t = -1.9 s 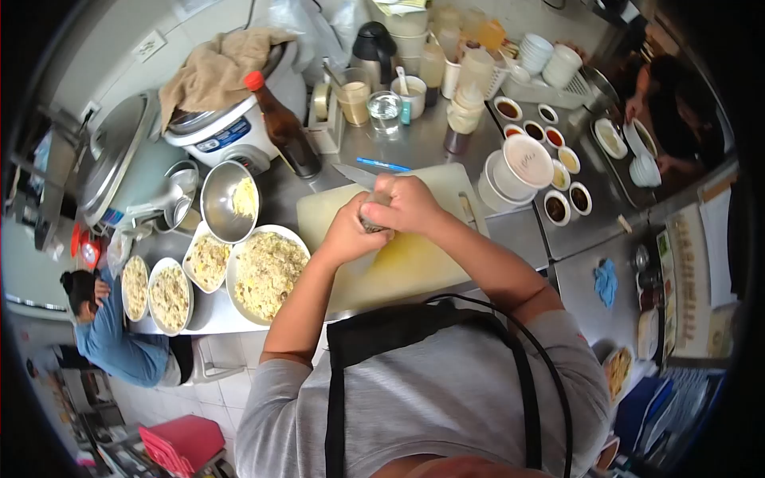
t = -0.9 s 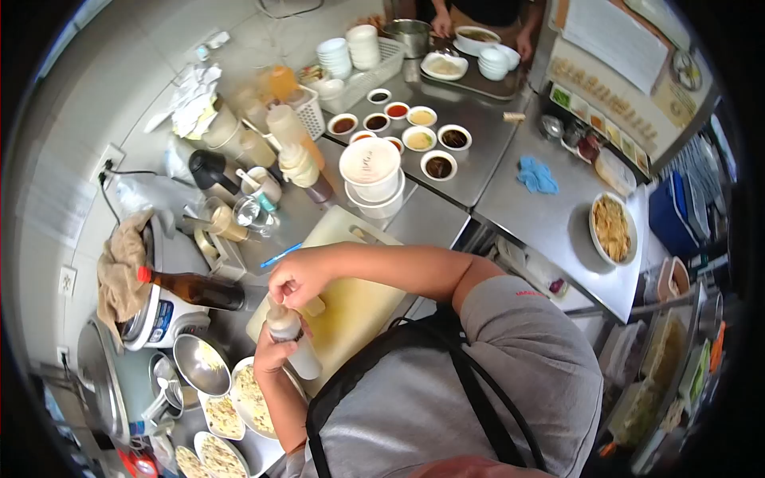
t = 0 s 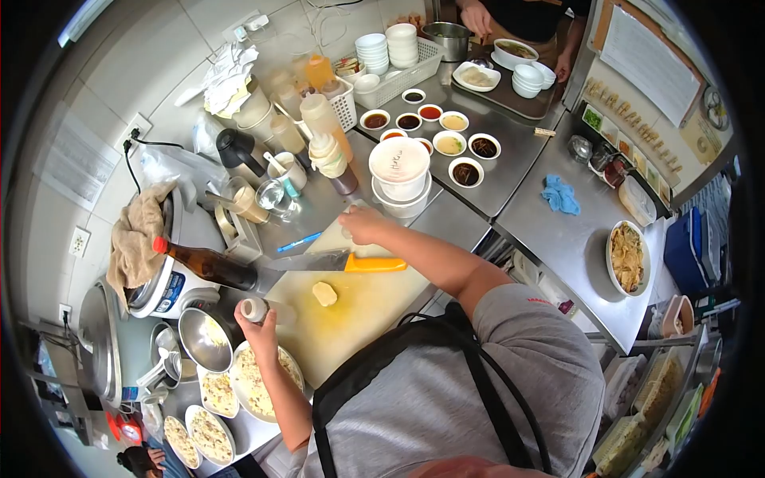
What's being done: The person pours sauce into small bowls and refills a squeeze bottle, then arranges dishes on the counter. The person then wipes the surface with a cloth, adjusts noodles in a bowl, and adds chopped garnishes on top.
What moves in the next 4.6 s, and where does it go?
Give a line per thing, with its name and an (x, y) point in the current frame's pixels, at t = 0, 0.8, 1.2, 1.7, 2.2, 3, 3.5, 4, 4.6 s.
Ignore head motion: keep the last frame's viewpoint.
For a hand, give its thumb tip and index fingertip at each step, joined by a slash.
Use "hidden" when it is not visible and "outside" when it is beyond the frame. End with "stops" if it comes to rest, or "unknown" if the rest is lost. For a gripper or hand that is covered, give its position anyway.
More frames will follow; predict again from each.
small translucent squeeze bottle: (255, 314) (270, 314) stops
brown glass sauce bottle with red cap: (215, 265) (215, 265) (213, 267) (211, 267) (225, 224) (330, 256) (332, 253) (330, 245) (323, 238)
left hand: (271, 311)/(246, 300) (166, 254)/(146, 247) (164, 241)/(164, 245) (150, 238)/(154, 234) (130, 201)/(140, 198) (233, 299)/(239, 292) (236, 304)/(241, 297) unknown
right hand: (356, 235)/(346, 223) (345, 249)/(331, 224) (334, 254)/(318, 232) (280, 271)/(267, 251) (242, 273)/(207, 225) (338, 285)/(304, 256) (337, 283)/(299, 258) (329, 280)/(287, 256) (322, 268)/(273, 255)

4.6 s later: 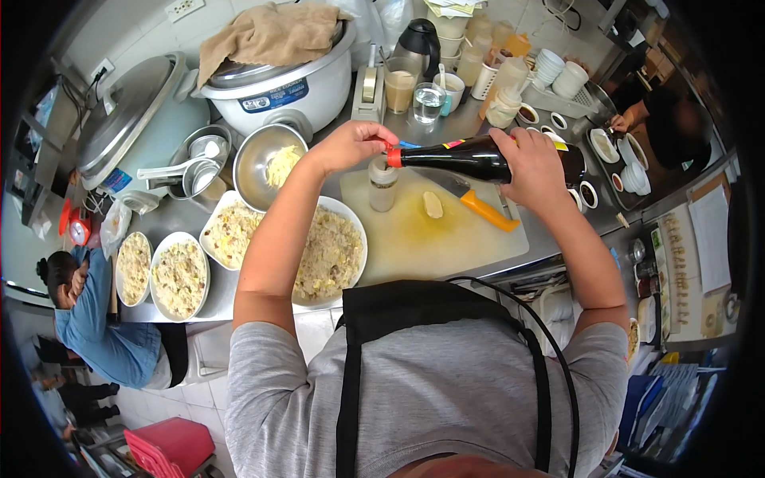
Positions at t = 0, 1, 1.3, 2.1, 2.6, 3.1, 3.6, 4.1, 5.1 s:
brown glass sauce bottle with red cap: (485, 159) (482, 136) (482, 132) (482, 126) (481, 123) (479, 121) (478, 118) (476, 116) (473, 112)
right hand: (512, 176)/(498, 134) (513, 146)/(486, 108) (512, 141)/(484, 104) (513, 125)/(481, 97) (514, 125)/(479, 94) (512, 122)/(475, 90) (512, 123)/(471, 89) (503, 114)/(468, 86) (505, 111)/(463, 82)

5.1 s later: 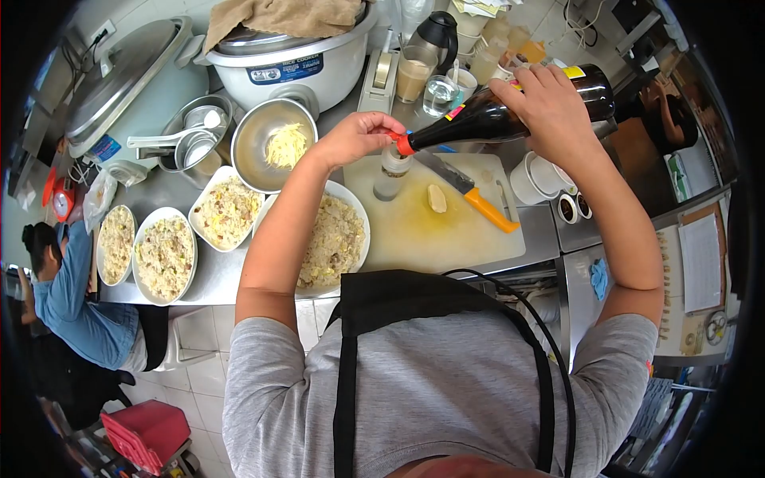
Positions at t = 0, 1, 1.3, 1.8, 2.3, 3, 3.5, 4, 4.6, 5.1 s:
right hand: (535, 117)/(501, 81) (530, 105)/(502, 82) stops

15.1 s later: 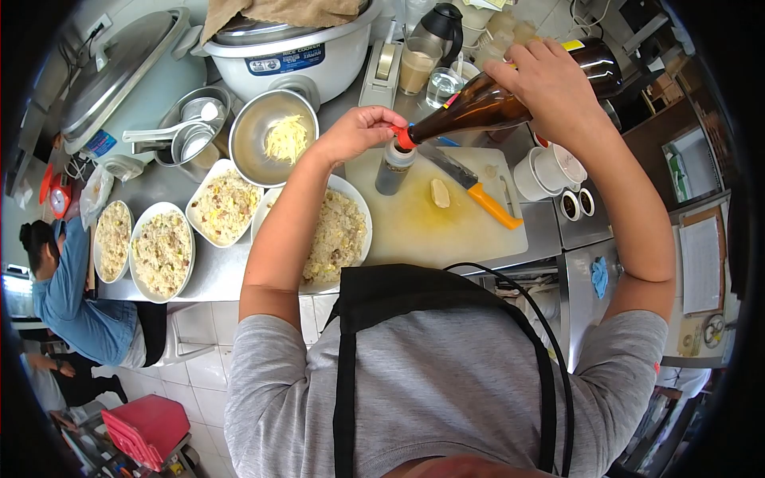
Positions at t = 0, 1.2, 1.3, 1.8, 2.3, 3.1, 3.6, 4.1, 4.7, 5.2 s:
small translucent squeeze bottle: (392, 171) (392, 171) (392, 171) (392, 171) (392, 171) (393, 172) (399, 171) (406, 177) (429, 159) (523, 36)
translucent squeeze bottle cap: hidden (529, 171) (529, 171) (508, 168) (487, 131) (433, 142) (436, 149) (433, 150) (469, 121) (541, 13)
brown glass sauce bottle with red cap: (501, 98) (393, 37) (373, 49) (340, 100) (345, 99) (346, 91) stops
right hand: (533, 96)/(503, 69) (442, 96)/(477, 46) (462, 109)/(487, 76) (500, 176)/(505, 164) (469, 149)/(467, 126) (405, 155)/(411, 135) (416, 172)/(409, 144) (407, 168)/(417, 147) (438, 149)/(442, 124) (521, 20)/(530, 16)

